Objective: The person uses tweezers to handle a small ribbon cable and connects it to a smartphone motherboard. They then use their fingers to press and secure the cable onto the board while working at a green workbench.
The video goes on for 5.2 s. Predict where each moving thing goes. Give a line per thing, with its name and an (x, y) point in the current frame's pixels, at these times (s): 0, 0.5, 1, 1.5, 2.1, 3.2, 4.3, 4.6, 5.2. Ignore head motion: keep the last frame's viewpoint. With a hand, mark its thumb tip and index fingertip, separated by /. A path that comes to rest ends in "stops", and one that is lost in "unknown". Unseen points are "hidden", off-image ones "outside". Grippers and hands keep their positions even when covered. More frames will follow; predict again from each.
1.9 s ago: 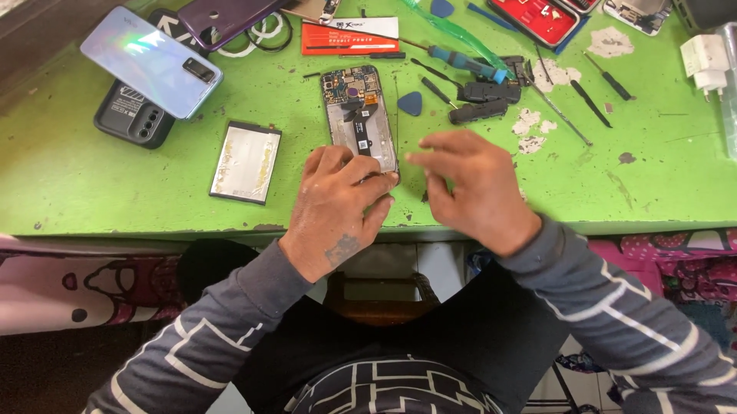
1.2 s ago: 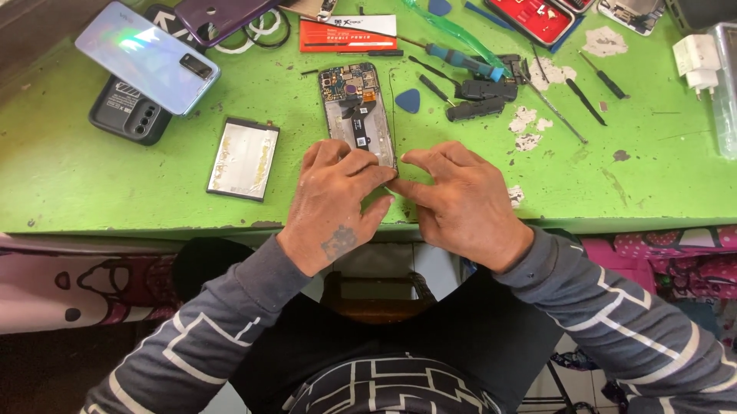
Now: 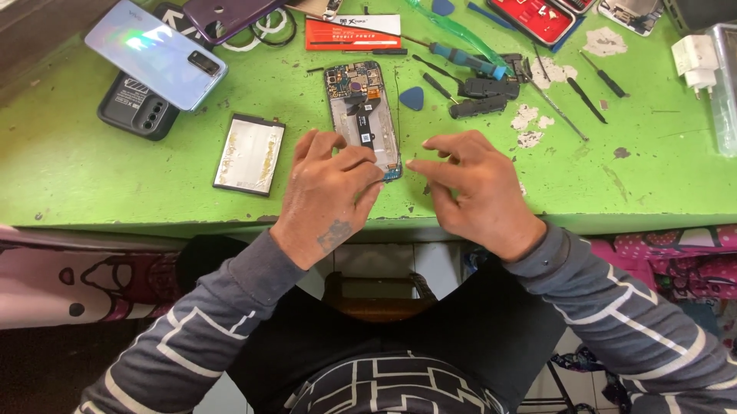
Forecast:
thin black antenna cable: (398, 120) (398, 120) (385, 119) (384, 125) (386, 124) (385, 128) (386, 129) (391, 119) (388, 121)
left hand: (378, 182)/(378, 179) (386, 176)/(385, 170) (370, 143)/(370, 133) (376, 127)/(378, 103) (374, 127)/(383, 117) (379, 170)/(380, 167) (391, 184)/(384, 180) (388, 182)/(381, 177) (384, 186)/(380, 180)
right hand: (442, 173)/(411, 168) (421, 143)/(407, 131) (399, 124)/(386, 121) (395, 127)/(385, 127) (398, 125)/(386, 128) (398, 127)/(390, 129) (401, 131)/(393, 131) (397, 133)/(385, 131) (392, 126)/(379, 112)

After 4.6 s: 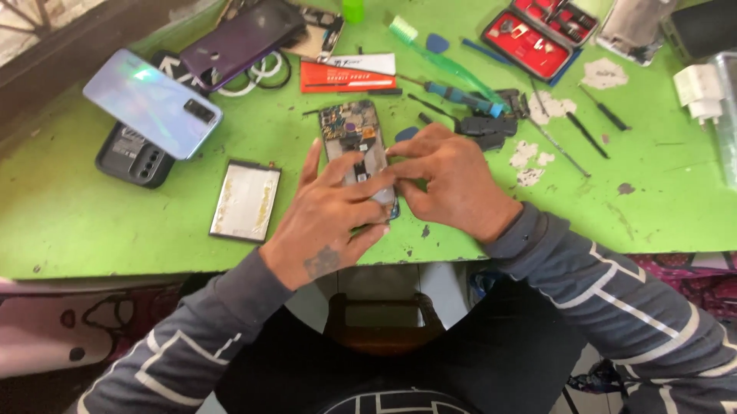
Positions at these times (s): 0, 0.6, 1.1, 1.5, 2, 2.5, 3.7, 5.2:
left hand: (385, 225)/(378, 220) (381, 229)/(377, 222) (382, 228)/(379, 221) (384, 226)/(379, 220) (384, 225)/(380, 220) (382, 226)/(379, 220) (385, 230)/(384, 219) (354, 137)/(358, 118)
right hand: (393, 174)/(381, 172) (388, 168)/(374, 154) (390, 176)/(388, 164) (400, 160)/(390, 145) (394, 170)/(389, 169) (386, 173)/(389, 170) (391, 159)/(383, 156) (384, 145)/(379, 143)

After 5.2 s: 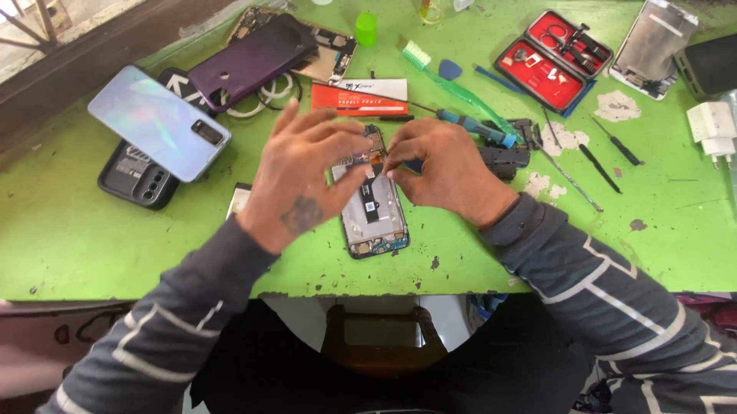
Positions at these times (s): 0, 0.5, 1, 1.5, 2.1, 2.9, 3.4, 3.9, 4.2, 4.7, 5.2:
left hand: (364, 166)/(369, 147) (366, 158)/(373, 152) (368, 162)/(381, 145) (367, 166)/(377, 160) (371, 174)/(377, 161) (372, 177)/(383, 159) (374, 173)/(381, 157) (370, 179)/(376, 163) (362, 178)/(373, 159) stops
right hand: (393, 172)/(389, 170) (391, 177)/(390, 171) (394, 172)/(385, 174) (396, 165)/(385, 161) (401, 170)/(387, 168) (431, 237)/(404, 207) (418, 213)/(402, 215) (428, 199)/(396, 196) (418, 205)/(369, 197) (393, 212)/(365, 195) (391, 251)/(372, 225)

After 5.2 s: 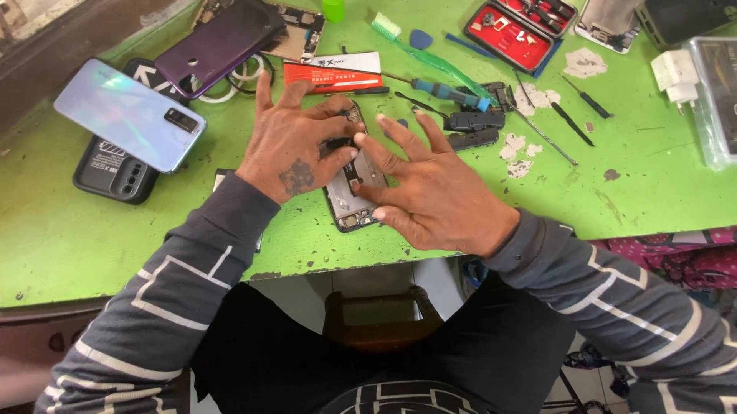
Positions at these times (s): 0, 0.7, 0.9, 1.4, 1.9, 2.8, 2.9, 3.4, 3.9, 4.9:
left hand: (352, 150)/(354, 132) (351, 147)/(360, 129) (349, 148)/(360, 131) (349, 147)/(364, 115) (351, 147)/(356, 118) (342, 132)/(346, 121) (342, 136)/(347, 125) (338, 126)/(344, 118) (313, 114)/(309, 109) (276, 111)/(292, 113)
right hand: (377, 215)/(358, 197) (423, 117)/(396, 125) (497, 81)/(472, 81) (530, 95)/(526, 89) (513, 106)/(513, 108) (382, 134)/(357, 108) (382, 137)/(356, 106) (388, 132)/(360, 92) (397, 116)/(366, 110) (404, 105)/(388, 108)

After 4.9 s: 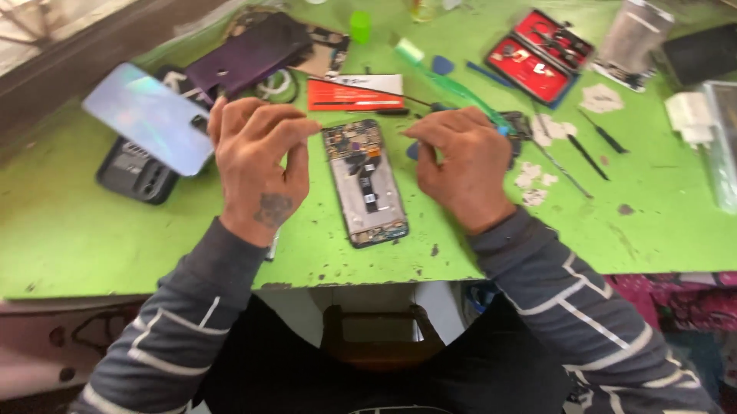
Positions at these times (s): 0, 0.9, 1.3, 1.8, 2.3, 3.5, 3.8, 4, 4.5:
small black screwdriver: (603, 133) (603, 133) (603, 133) (603, 133) (603, 133) (603, 133) (603, 129) (609, 123) (580, 130)
left hand: (301, 125)/(317, 128) (327, 131)/(333, 132) (331, 132)/(337, 133) (331, 127)/(336, 129) (332, 125)/(334, 126) (336, 130)/(339, 130) (331, 121)/(332, 124) (327, 124)/(329, 124) (466, 144)/(480, 99)
right hand: (424, 127)/(408, 129) (573, 118)/(566, 109) (581, 154)/(590, 145) (585, 122)/(585, 114) (541, 60)/(521, 56) (615, 137)/(613, 138) (604, 152)/(605, 130) (613, 144)/(607, 128) (575, 148)/(558, 125)

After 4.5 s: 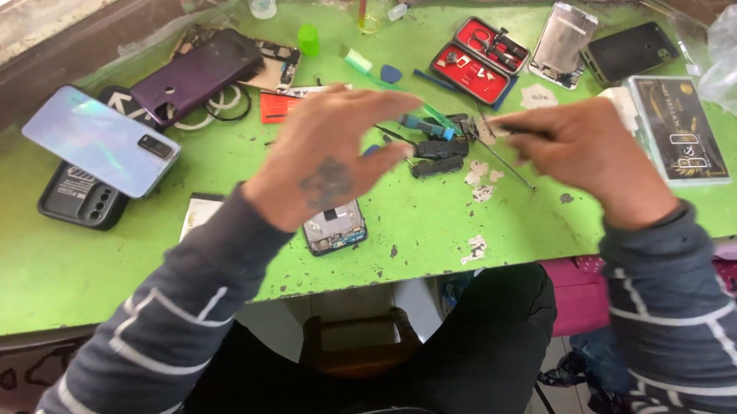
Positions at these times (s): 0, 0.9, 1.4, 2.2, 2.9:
small black screwdriver: (512, 128) (512, 13) (531, 39) (534, 44) (309, 81)
left hand: (407, 147)/(416, 104) (465, 61)/(462, 68) (472, 80)/(482, 82) (462, 56)/(475, 78) (301, 130)/(309, 128)
right hand: (511, 144)/(495, 124) (507, 17)/(512, 34) (521, 42)/(525, 24) (530, 32)/(545, 14) (321, 87)/(314, 63)

